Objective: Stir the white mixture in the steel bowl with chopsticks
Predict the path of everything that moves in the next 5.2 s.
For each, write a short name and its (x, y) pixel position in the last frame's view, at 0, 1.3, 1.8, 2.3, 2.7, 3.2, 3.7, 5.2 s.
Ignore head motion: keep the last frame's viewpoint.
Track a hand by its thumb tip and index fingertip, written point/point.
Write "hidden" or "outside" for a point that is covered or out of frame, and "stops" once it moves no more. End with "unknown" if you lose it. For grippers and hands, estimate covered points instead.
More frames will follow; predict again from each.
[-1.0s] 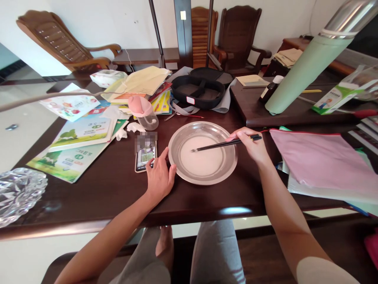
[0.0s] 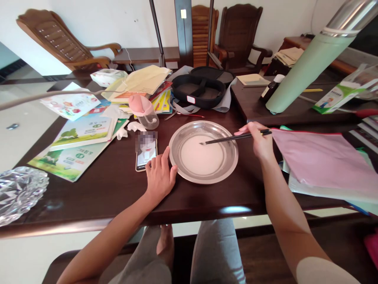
pair of black chopsticks: (236, 137) (230, 143) (228, 141) (234, 139) (234, 138) (238, 140) (239, 142) (228, 147)
right hand: (247, 123)/(240, 132) (240, 128)/(235, 136) (240, 128)/(235, 137) (245, 125)/(239, 134) (245, 126)/(239, 134) (247, 125)/(241, 134) (248, 124)/(241, 133) (238, 130)/(233, 138)

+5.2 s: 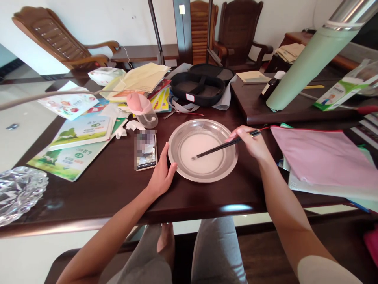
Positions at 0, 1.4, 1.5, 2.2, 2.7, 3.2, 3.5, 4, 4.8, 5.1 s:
pair of black chopsticks: (227, 145) (236, 142) (228, 145) (231, 139) (227, 142) (225, 143) (237, 143) (239, 140) (226, 143) (239, 143)
right hand: (237, 129)/(232, 136) (245, 124)/(238, 133) (238, 128)/(232, 136) (241, 125)/(235, 131) (237, 128)/(231, 134) (235, 130)/(230, 137) (244, 125)/(239, 134) (247, 122)/(241, 133) (235, 130)/(230, 137) (247, 123)/(241, 133)

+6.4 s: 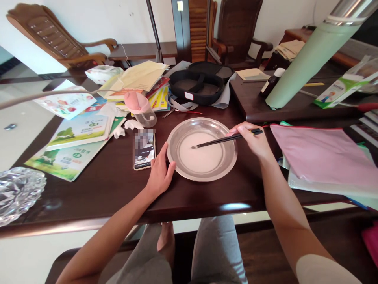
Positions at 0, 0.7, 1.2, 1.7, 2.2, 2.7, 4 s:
pair of black chopsticks: (227, 140) (240, 139) (239, 139) (238, 140) (237, 141) (238, 140) (230, 137)
right hand: (238, 126)/(232, 132) (248, 120)/(241, 130) (247, 120)/(240, 131) (247, 120)/(240, 131) (246, 121)/(239, 131) (246, 121)/(239, 131) (240, 124)/(234, 131)

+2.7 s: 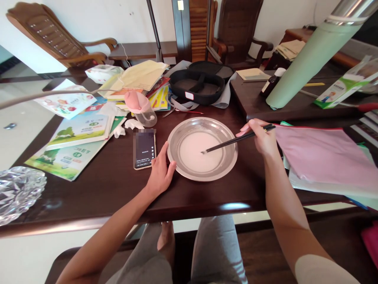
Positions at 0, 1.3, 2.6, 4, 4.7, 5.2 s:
pair of black chopsticks: (239, 140) (231, 136) (227, 145) (240, 140) (229, 143) (231, 143)
right hand: (246, 121)/(239, 131) (241, 124)/(234, 130) (237, 128)/(231, 135) (248, 119)/(242, 130) (238, 126)/(233, 134) (240, 125)/(234, 133)

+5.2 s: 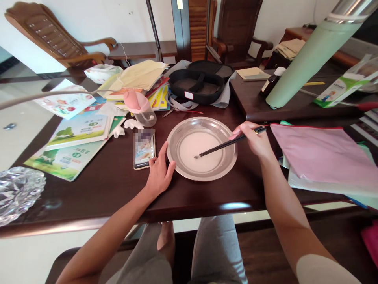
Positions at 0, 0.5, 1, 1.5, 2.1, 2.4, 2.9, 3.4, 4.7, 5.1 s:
pair of black chopsticks: (230, 143) (233, 141) (234, 141) (236, 141) (227, 142) (236, 138) (236, 134) (234, 136) (227, 141) (233, 141)
right hand: (239, 125)/(233, 133) (242, 123)/(235, 132) (243, 123)/(236, 131) (244, 122)/(237, 130) (237, 126)/(231, 134) (245, 121)/(238, 129) (247, 119)/(239, 127) (246, 121)/(237, 128) (237, 125)/(232, 133) (243, 122)/(236, 132)

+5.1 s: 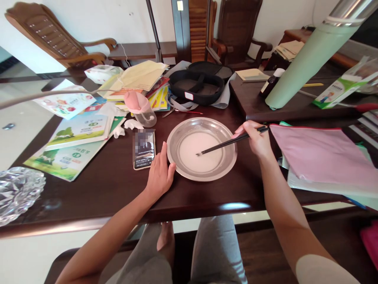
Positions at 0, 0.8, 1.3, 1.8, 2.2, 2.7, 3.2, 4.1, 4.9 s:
pair of black chopsticks: (233, 141) (236, 138) (237, 139) (237, 141) (239, 138) (239, 138) (239, 139) (239, 136) (227, 137)

